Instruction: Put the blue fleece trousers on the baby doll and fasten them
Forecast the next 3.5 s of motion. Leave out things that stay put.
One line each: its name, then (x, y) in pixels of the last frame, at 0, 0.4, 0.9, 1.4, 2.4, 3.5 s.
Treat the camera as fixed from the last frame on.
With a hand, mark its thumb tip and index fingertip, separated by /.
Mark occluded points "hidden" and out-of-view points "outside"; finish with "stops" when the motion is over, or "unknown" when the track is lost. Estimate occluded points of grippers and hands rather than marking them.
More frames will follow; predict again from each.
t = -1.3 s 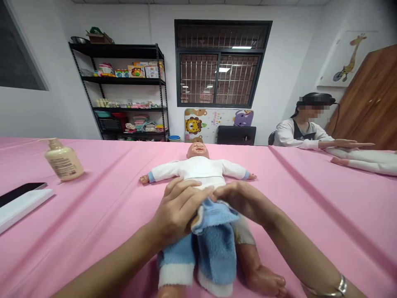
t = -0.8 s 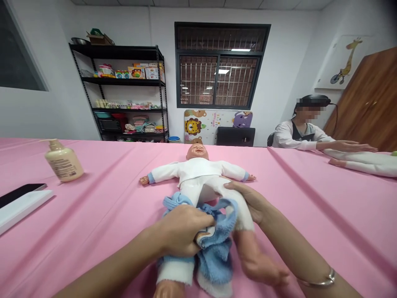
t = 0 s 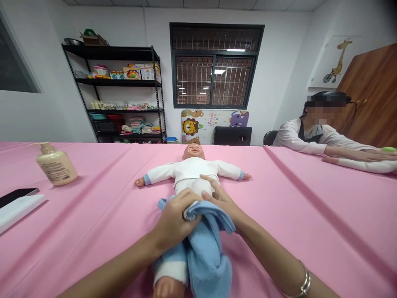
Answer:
blue fleece trousers: (197, 240) (193, 222) (201, 216) (198, 209) (200, 206) (199, 217)
baby doll in white top: (195, 186) (194, 185) (195, 186) (196, 187) (200, 187) (199, 196)
left hand: (199, 211)/(206, 211) (198, 183)/(197, 187) (203, 210)/(209, 194) (192, 183)/(188, 174) (183, 174)/(189, 180) (175, 172)/(180, 175)
right hand: (203, 189)/(202, 176) (205, 200)/(202, 200) (213, 183)/(210, 183) (218, 185)/(216, 190) (225, 179)/(217, 182) (231, 171)/(230, 178)

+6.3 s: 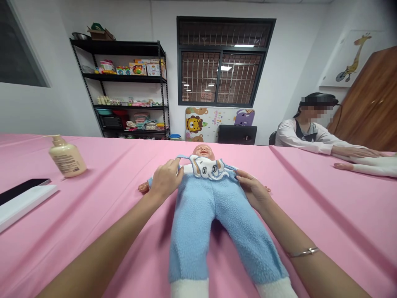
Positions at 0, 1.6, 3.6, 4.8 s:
blue fleece trousers: (214, 211) (216, 216) (211, 211) (203, 210)
left hand: (182, 169)/(185, 165) (199, 186)/(193, 167) (146, 173)/(142, 168) (181, 169)/(180, 173)
right hand: (236, 178)/(235, 171) (156, 166)/(149, 160) (193, 156)/(200, 159) (229, 179)/(227, 176)

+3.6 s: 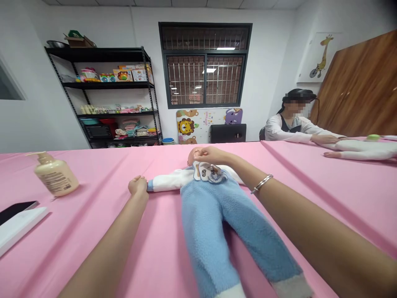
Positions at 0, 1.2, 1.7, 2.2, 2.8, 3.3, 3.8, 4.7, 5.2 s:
blue fleece trousers: (218, 211) (210, 212) (209, 212) (210, 213) (210, 214) (209, 214) (210, 215) (214, 213) (213, 213)
left hand: (147, 182)/(142, 177) (183, 173)/(182, 177) (186, 175)/(185, 179) (187, 175)/(186, 180) (188, 176)/(187, 182) (188, 177)/(186, 182) (189, 177)/(187, 182) (186, 176)/(186, 178) (189, 178)/(187, 179)
right hand: (194, 159)/(201, 161) (232, 177)/(228, 174) (232, 175)/(229, 177) (229, 182)/(230, 180) (237, 175)/(235, 174) (233, 177)/(235, 182) (236, 194)/(235, 190) (230, 175)/(234, 179) unknown

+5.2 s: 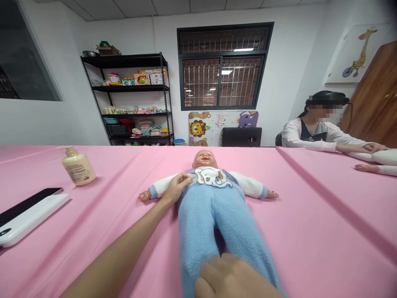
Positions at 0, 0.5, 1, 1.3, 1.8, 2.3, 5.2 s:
left hand: (192, 180)/(191, 181) (193, 180)/(192, 181) (193, 180)/(193, 182) (207, 171)/(209, 173) (228, 182)/(234, 168) (230, 179)/(233, 162) (196, 174)/(191, 185)

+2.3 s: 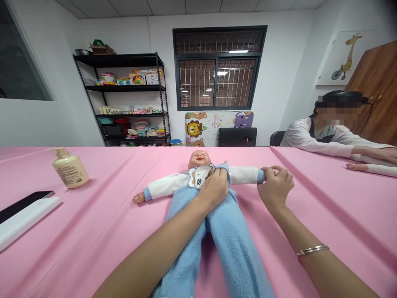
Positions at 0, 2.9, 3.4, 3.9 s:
blue fleece trousers: (208, 220) (203, 217) (201, 217) (205, 213)
left hand: (225, 179)/(228, 163) (192, 174)/(186, 185) (186, 179)/(190, 185) (181, 183)/(183, 186)
right hand: (263, 180)/(263, 170) (231, 174)/(225, 178) (231, 181)/(230, 191) (232, 187)/(237, 190)

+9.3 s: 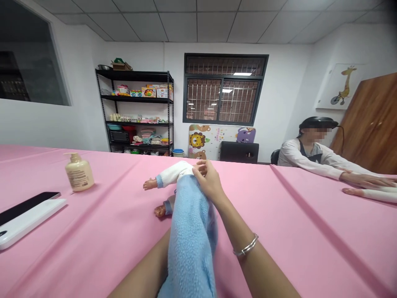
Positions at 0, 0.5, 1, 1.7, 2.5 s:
blue fleece trousers: (192, 228) (211, 242) (207, 233) (194, 229) (196, 226)
baby doll in white top: (194, 203) (212, 213) (206, 210) (196, 207) (197, 205)
right hand: (194, 170)/(196, 166) (211, 181)/(212, 157) unknown

